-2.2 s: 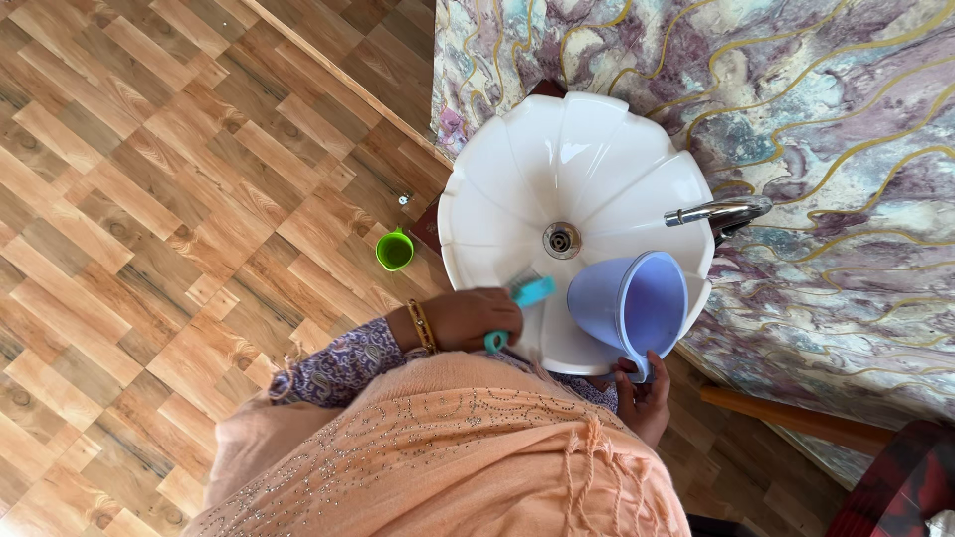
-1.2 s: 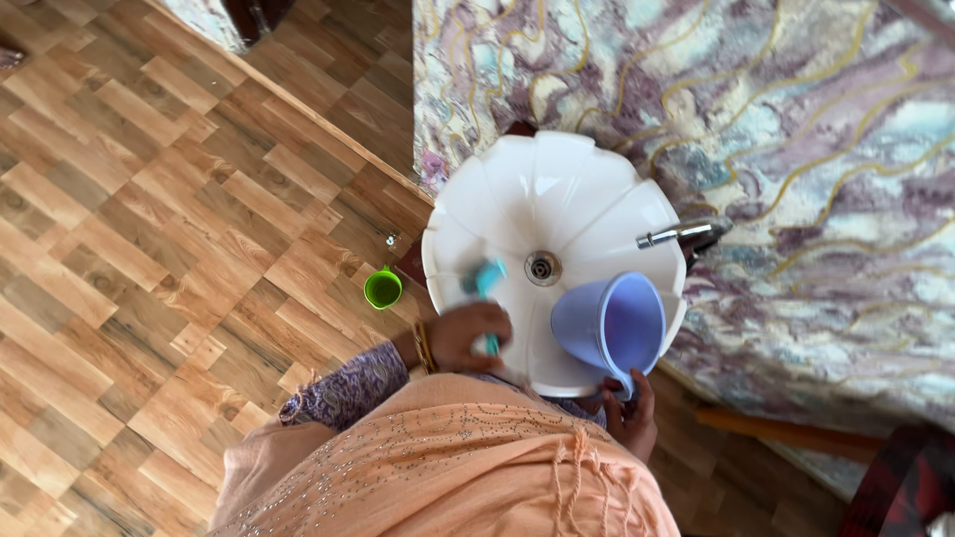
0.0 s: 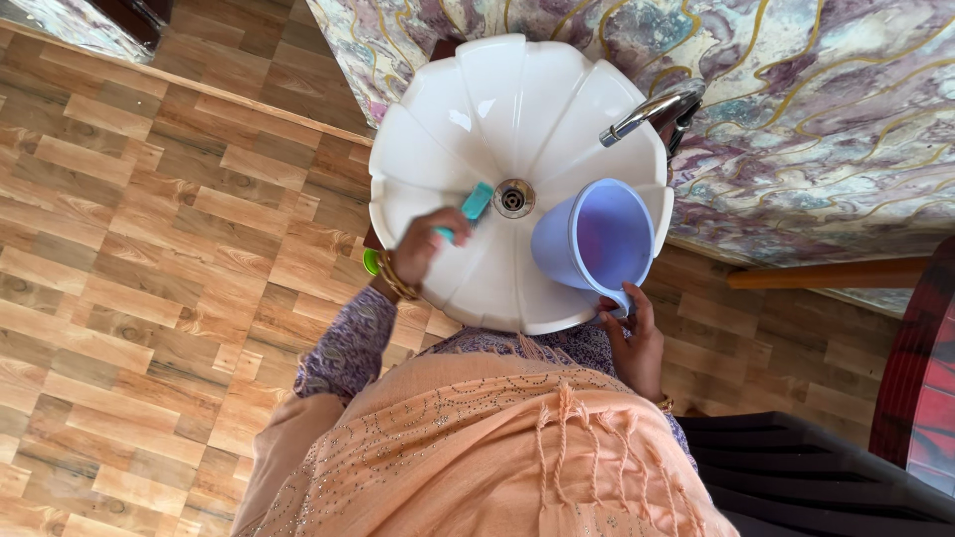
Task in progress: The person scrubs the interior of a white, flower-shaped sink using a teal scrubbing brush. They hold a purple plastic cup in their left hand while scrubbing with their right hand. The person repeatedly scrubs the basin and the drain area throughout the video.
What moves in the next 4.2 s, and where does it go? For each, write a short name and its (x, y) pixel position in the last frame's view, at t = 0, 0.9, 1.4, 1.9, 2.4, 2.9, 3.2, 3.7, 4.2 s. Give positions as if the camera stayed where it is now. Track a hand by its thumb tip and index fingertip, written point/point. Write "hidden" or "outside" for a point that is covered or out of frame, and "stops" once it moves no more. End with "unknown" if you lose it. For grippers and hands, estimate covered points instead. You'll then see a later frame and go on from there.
teal scrubbing brush: (464, 215) (454, 271) (464, 254) (470, 241) (487, 243) (482, 268) (475, 223) (437, 235) (474, 279)
left hand: (432, 239)/(449, 249) (392, 236)/(429, 274) (417, 236)/(444, 262) (415, 215)/(448, 244) (454, 240)/(473, 259) (469, 259)/(474, 277) (473, 244)/(478, 252) (462, 284)/(449, 278) (454, 284)/(452, 298)
right hand: (605, 314)/(625, 283) (603, 317)/(624, 287) (596, 312)/(616, 280) (600, 309)/(618, 278) (599, 308)/(618, 276) (599, 309)/(618, 277) (598, 312)/(619, 279) (602, 313)/(623, 281) (587, 321)/(604, 291)

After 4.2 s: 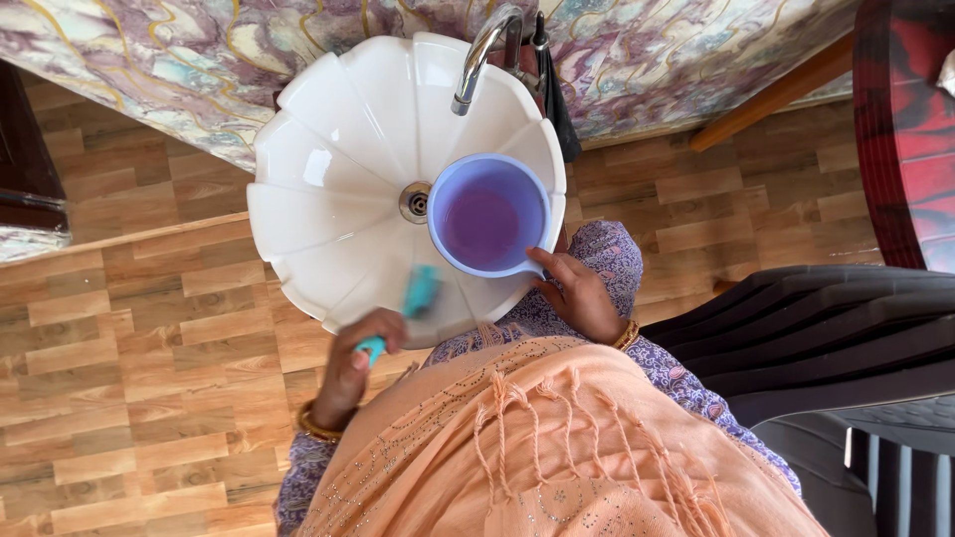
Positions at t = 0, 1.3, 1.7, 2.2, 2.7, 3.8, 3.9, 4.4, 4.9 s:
teal scrubbing brush: (400, 315) (321, 199) (416, 256) (441, 272) (440, 266) (442, 258) (455, 244) (495, 231) (530, 222)
purple plastic cup with handle: (488, 216) (497, 218) (500, 212) (498, 205) (476, 198) (300, 204) (317, 205) (323, 203) (338, 206)
left hand: (361, 349)/(385, 348) (352, 255)/(348, 238) (469, 309)/(449, 293) (521, 343)/(507, 314) (491, 261)/(509, 256) (295, 265)/(316, 261) (308, 257)/(328, 259) (309, 252)/(332, 258) (322, 248)/(340, 266)
right hand: (534, 285)/(531, 250) (537, 291)/(539, 248) (544, 279)/(544, 241) (548, 276)/(549, 236) (518, 276)/(517, 241) (462, 301)/(440, 284) (454, 282)/(452, 257) (520, 249)/(502, 239) (548, 245)/(532, 231)

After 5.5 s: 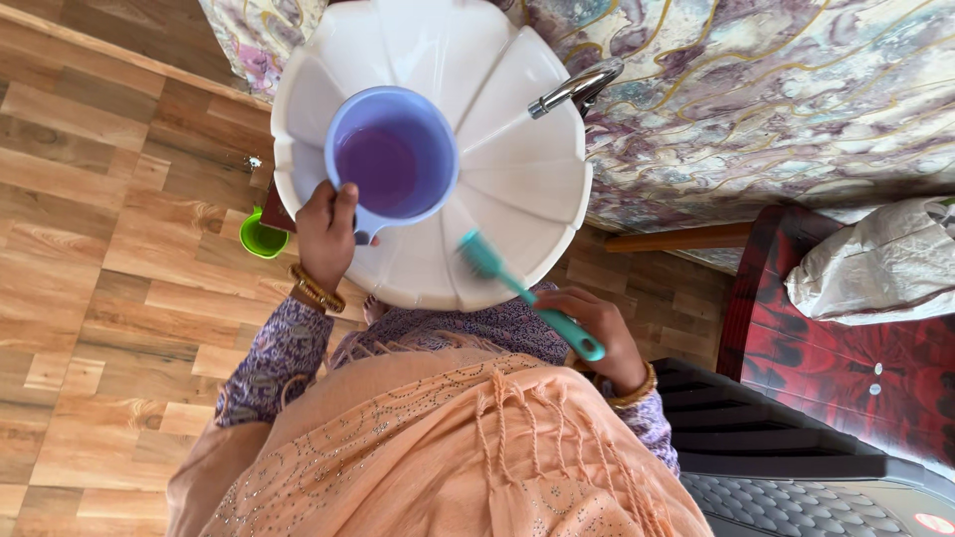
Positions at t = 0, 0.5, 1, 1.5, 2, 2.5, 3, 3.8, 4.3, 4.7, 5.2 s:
teal scrubbing brush: (527, 295) (492, 249) (513, 132) (441, 132) (471, 142) (498, 181) (530, 233) (582, 243) (514, 308) (480, 305) (493, 263)
purple plastic cup with handle: (391, 157) (392, 172) (390, 169) (399, 179) (399, 180) (399, 179) (402, 182) (406, 179) (392, 166) (386, 158) (388, 156)
left hand: (349, 186)/(356, 204) (342, 201)/(346, 216) (341, 200)/(346, 217) (347, 205)/(354, 223) (349, 208)/(352, 227) (349, 208)/(359, 217) (351, 208)/(357, 216) (354, 208)/(359, 219) (341, 199)/(345, 213) stops
right hand: (555, 325)/(541, 306) (516, 286)/(501, 251) (521, 190)/(507, 151) (463, 184)/(452, 163) (487, 174)/(477, 153) (516, 215)/(496, 192) (552, 254)/(538, 231) (588, 277)/(579, 250) (551, 337)/(526, 312) (516, 327)/(499, 306) (507, 276)/(495, 262)

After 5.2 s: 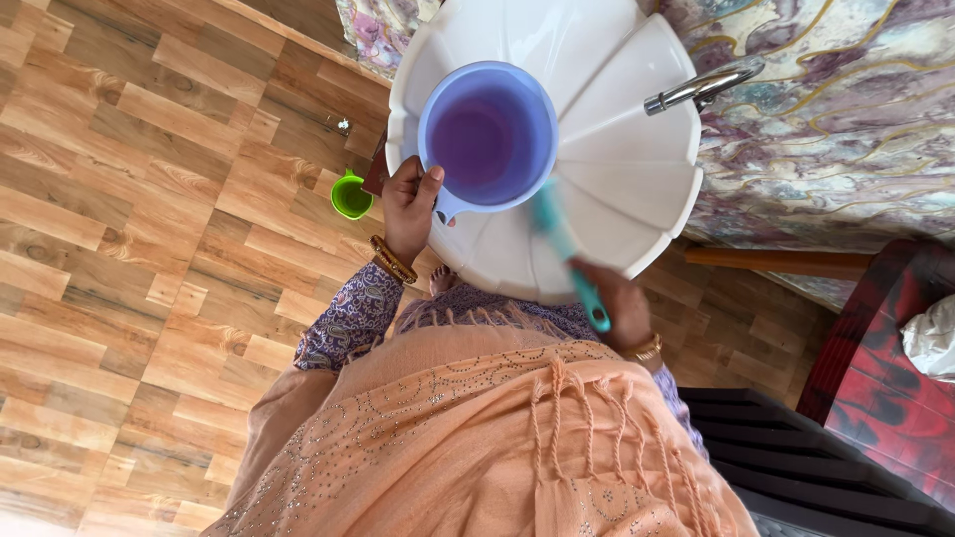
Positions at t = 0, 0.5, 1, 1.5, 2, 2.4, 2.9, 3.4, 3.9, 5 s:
teal scrubbing brush: (570, 258) (590, 229) (585, 284) (624, 303) (621, 220) (600, 172) (534, 144) (549, 91) (568, 141) (612, 241)
right hand: (583, 273)/(573, 257) (585, 258)/(580, 238) (608, 320)/(596, 290) (654, 349)/(637, 305) (625, 245)/(619, 231) (608, 210)/(600, 180) (554, 177)/(544, 155) (557, 142)/(556, 102) (578, 177)/(577, 145) (598, 282)/(619, 244)

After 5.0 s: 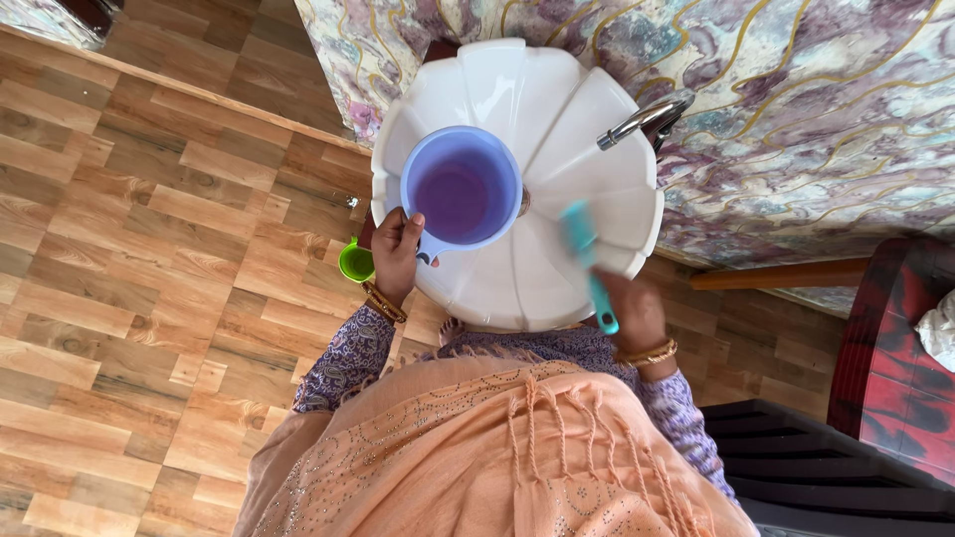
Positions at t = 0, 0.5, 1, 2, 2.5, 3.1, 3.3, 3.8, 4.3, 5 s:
teal scrubbing brush: (591, 268) (543, 313) (555, 273) (569, 324) (652, 255) (615, 248) (587, 238) (582, 177) (509, 175) (528, 133)
purple plastic cup with handle: (461, 188) (457, 188) (459, 186) (457, 184) (458, 185) (461, 189) (461, 189) (459, 193) (462, 201) (468, 208)
right hand: (584, 309)/(597, 270) (573, 333)/(553, 310) (563, 301)/(557, 272) (591, 349)/(578, 344) (657, 291)/(649, 266) (626, 270)/(614, 254) (600, 266)/(586, 251) (595, 225)/(582, 197) (526, 204)/(511, 181) (548, 157)/(533, 147)

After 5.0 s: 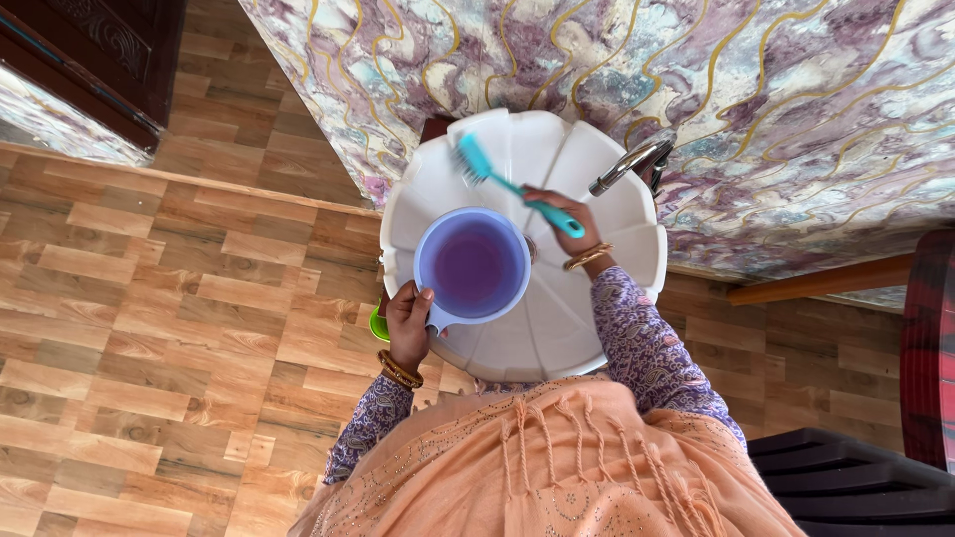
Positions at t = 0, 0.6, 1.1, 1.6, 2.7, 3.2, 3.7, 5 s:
teal scrubbing brush: (519, 189) (523, 311) (588, 378) (555, 358) (554, 307) (575, 314) (582, 298) (633, 243)
purple plastic cup with handle: (472, 265) (459, 253) (457, 245) (457, 242) (454, 242) (456, 244) (459, 246) (479, 252)
left hand: (428, 290)/(437, 300) (416, 283)/(425, 290) (419, 277)/(427, 285) (420, 274)/(428, 282) (420, 273)/(427, 285) (422, 274)/(426, 290) (425, 279)/(426, 295) (444, 276)/(446, 294)
right hand: (541, 208)/(527, 201) (557, 341)/(534, 320) (653, 406)/(597, 389) (585, 380)/(561, 365) (586, 349)/(554, 318) (612, 361)/(566, 320) (614, 338)/(582, 308) (637, 289)/(622, 262)

